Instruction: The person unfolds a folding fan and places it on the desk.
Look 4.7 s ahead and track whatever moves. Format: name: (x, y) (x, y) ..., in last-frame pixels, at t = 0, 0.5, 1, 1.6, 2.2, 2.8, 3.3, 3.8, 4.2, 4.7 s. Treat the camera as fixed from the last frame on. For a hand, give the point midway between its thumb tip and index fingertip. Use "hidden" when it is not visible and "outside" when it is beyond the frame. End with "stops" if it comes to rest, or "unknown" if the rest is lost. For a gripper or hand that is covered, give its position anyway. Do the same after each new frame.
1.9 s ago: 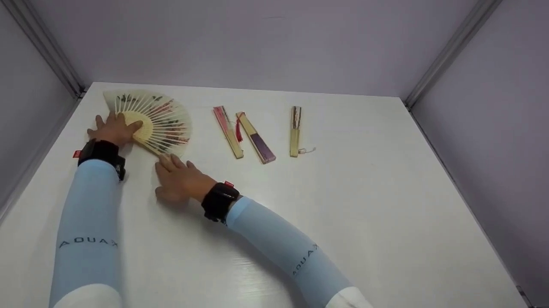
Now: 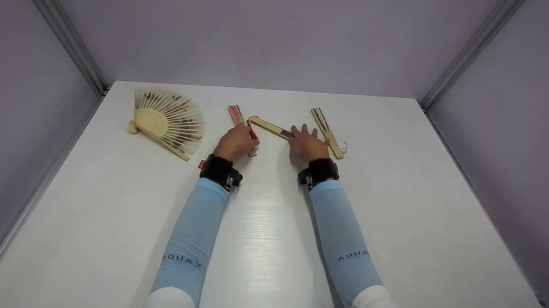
pink and white folding fan: (242, 129) (241, 130) (244, 131) (263, 145) (264, 142) (264, 137) (275, 115) (284, 107) (287, 99) (283, 93)
purple folding fan with red tassel: (283, 133) (313, 130) (328, 129) (333, 137) stops
closed bamboo fan with pale cord: (328, 133) (353, 137) (371, 143) stops
left hand: (256, 139) (254, 137) (258, 142) (266, 147) (260, 132) (266, 127) (278, 110) (284, 108) (283, 117) (281, 113)
right hand: (293, 132) (325, 132) (336, 127) (271, 148) (267, 145) (266, 131) (275, 119) (277, 119) (282, 112) (281, 107)

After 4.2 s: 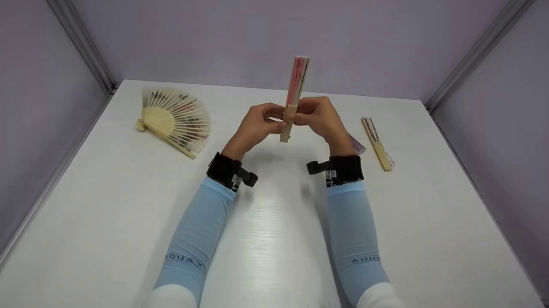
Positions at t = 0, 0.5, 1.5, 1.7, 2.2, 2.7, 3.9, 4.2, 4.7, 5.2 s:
pink and white folding fan: (293, 99) (289, 94) (288, 93) (289, 93) (287, 93) (287, 90) (270, 68) stops
left hand: (288, 117) (287, 113) (285, 113) (285, 113) (284, 114) (283, 112) (253, 95) (256, 94) stops
right hand: (288, 112) (287, 107) (288, 109) (288, 110) (288, 112) (290, 111) (292, 100) (291, 101) (292, 102) (331, 102)

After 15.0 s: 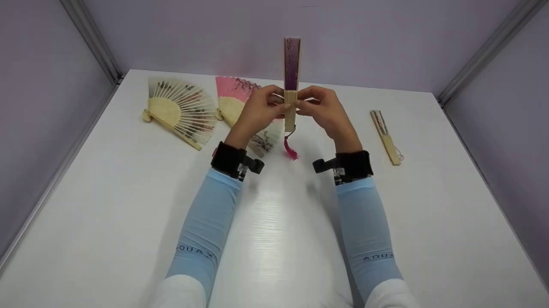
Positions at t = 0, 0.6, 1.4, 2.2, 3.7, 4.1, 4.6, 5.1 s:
purple folding fan with red tassel: (292, 86) (291, 87) (292, 81) (291, 79) (292, 63) (287, 59) (297, 63) (320, 76)
left hand: (292, 102) (291, 101) (286, 98) (281, 93) (281, 89) (277, 84) (286, 85) (299, 88)
right hand: (294, 100) (294, 101) (300, 101) (304, 96) (318, 87) (308, 108) (328, 105) (328, 120)

